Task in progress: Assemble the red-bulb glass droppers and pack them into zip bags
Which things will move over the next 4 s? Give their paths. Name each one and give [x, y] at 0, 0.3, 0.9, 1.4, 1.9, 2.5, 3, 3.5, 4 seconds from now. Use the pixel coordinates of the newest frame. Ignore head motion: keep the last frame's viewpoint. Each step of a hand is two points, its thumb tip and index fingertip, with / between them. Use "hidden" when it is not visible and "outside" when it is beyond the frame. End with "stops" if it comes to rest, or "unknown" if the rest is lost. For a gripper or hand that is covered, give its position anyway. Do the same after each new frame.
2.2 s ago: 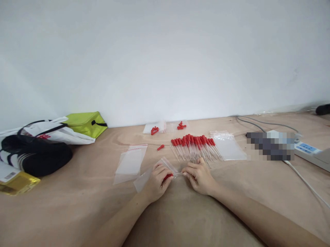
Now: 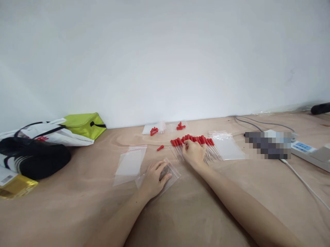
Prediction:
red rubber bulb: [160, 148] [160, 148] [161, 145] [163, 167] [169, 168] [170, 175] [169, 178] [170, 178] [185, 142]
clear glass dropper tube: hidden hidden hidden [190, 161] [180, 167] [180, 173] [179, 176] [177, 178] hidden
left hand: [170, 174]/[171, 164] [170, 176]/[172, 168] [163, 147]/[164, 143] [166, 169]/[162, 168] [168, 170]/[173, 169] [172, 175]/[173, 177] [173, 179]/[175, 181] [172, 178]/[175, 175] [166, 175]/[168, 167]
right hand: [185, 145]/[185, 146] [183, 147]/[183, 148] [175, 152]/[175, 153] [194, 164]/[188, 159] [185, 170]/[181, 170] [185, 172]/[179, 174] [184, 175]/[181, 179] [181, 178]/[181, 182] [184, 144]/[184, 144]

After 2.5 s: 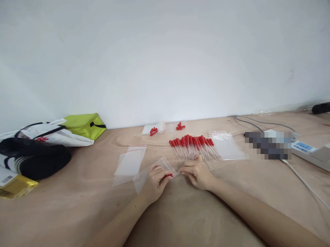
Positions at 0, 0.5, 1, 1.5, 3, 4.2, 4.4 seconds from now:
red rubber bulb: [169, 176] [168, 179] [169, 178] [184, 142] hidden hidden hidden
clear zip bag: [154, 176] [154, 176] [154, 176] [154, 176] [165, 187] stops
left hand: [171, 175]/[173, 177] [173, 179]/[174, 181] [172, 178]/[175, 175] [165, 175]/[168, 167] [176, 188]/[180, 176] [177, 190]/[181, 176] [178, 191]/[181, 176]
right hand: [184, 172]/[179, 174] [183, 175]/[180, 179] [180, 178]/[180, 182] [184, 144]/[183, 144] [190, 190]/[184, 185] [189, 191]/[183, 186] [189, 194]/[183, 190]

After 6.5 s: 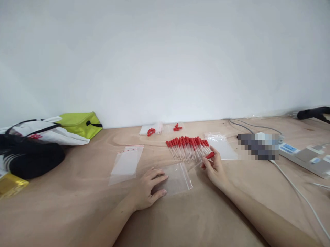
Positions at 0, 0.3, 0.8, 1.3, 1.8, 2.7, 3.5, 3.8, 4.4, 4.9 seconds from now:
red-bulb glass dropper: [203, 162] [198, 164] [183, 175] [177, 179] [175, 182] stops
red-bulb glass dropper: hidden hidden hidden hidden [203, 149] [203, 163] [174, 181] [173, 175] stops
red-bulb glass dropper: hidden hidden hidden hidden hidden hidden hidden [206, 148] [206, 149] [200, 164]
left hand: [164, 192]/[169, 179] [162, 193]/[169, 176] [164, 192]/[167, 172] [162, 190]/[167, 178] [162, 189]/[167, 182] [163, 189]/[167, 182] [163, 188]/[166, 176] [162, 189]/[169, 183] [163, 189]/[169, 180] [162, 189]/[169, 180]
right hand: [205, 158]/[210, 146] [199, 161]/[203, 151] [191, 176]/[191, 172] [185, 179]/[188, 180] [198, 147]/[198, 145] [208, 157]/[213, 153] [187, 177]/[190, 185] [201, 145]/[202, 143] [206, 142]/[206, 140] [203, 159]/[208, 157]

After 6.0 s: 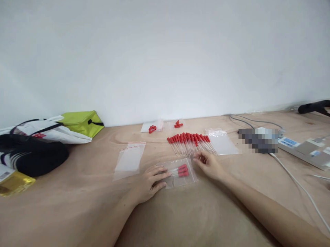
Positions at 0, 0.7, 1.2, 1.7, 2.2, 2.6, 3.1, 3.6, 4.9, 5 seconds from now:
red-bulb glass dropper: hidden [198, 140] [202, 156] [194, 161] [177, 170] [175, 169] [175, 169] [175, 169] hidden hidden
red-bulb glass dropper: hidden hidden hidden hidden hidden [202, 145] [206, 146] [191, 162] [177, 171] [176, 172]
right hand: [195, 160]/[194, 158] [197, 142]/[199, 130] [200, 154]/[209, 150] [198, 158]/[199, 156] [190, 165]/[190, 159] [200, 143]/[200, 141] [203, 143]/[211, 133] [199, 154]/[200, 153] [190, 165]/[188, 164] [189, 166]/[187, 165]

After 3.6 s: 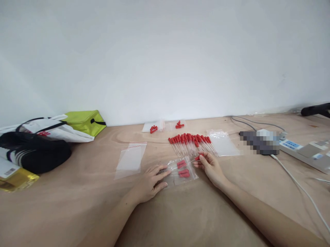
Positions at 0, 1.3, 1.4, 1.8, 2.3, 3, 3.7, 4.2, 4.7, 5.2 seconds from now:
clear zip bag: [177, 173] [177, 174] [177, 174] [172, 173] [161, 170] [161, 149] stops
clear zip bag: [128, 164] [128, 164] [128, 164] [128, 164] [128, 164] [127, 163] [153, 162] [176, 178] [176, 177] [175, 175]
red-bulb glass dropper: [192, 163] [178, 172] [177, 172] [174, 171] hidden hidden hidden hidden hidden hidden
left hand: [166, 184]/[172, 173] [164, 185]/[172, 173] [164, 185]/[173, 175] [159, 174]/[168, 168] [174, 180]/[169, 171] [153, 155]/[150, 147] [153, 166]/[159, 155] unknown
right hand: [200, 155]/[201, 154] [190, 165]/[189, 165] [190, 166]/[188, 166] [189, 177]/[184, 169] [194, 168]/[191, 169] [193, 171]/[189, 170] [193, 171]/[190, 170] [195, 173]/[190, 174] [194, 183]/[191, 182] [194, 197]/[182, 174]

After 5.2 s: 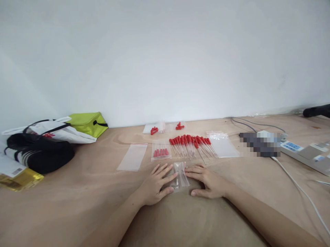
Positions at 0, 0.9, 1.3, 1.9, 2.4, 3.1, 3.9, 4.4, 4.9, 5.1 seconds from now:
red-bulb glass dropper: hidden hidden hidden hidden hidden [201, 146] [197, 162] [182, 174] [179, 176] [179, 176]
left hand: [173, 190]/[178, 175] [169, 189]/[183, 183] [169, 189]/[183, 184] [169, 190]/[179, 182] [165, 184]/[170, 174] [167, 185]/[171, 178] [166, 183]/[172, 173] [167, 187]/[172, 173] [167, 187]/[172, 177] [167, 187]/[171, 177]
right hand: [193, 198]/[182, 175] [192, 187]/[184, 174] [191, 182]/[189, 177] [190, 199]/[180, 182] [194, 193]/[191, 185] [199, 146]/[199, 140] [199, 158]/[202, 155] [190, 173]/[190, 169] [201, 151]/[200, 149] [199, 150]/[199, 145]

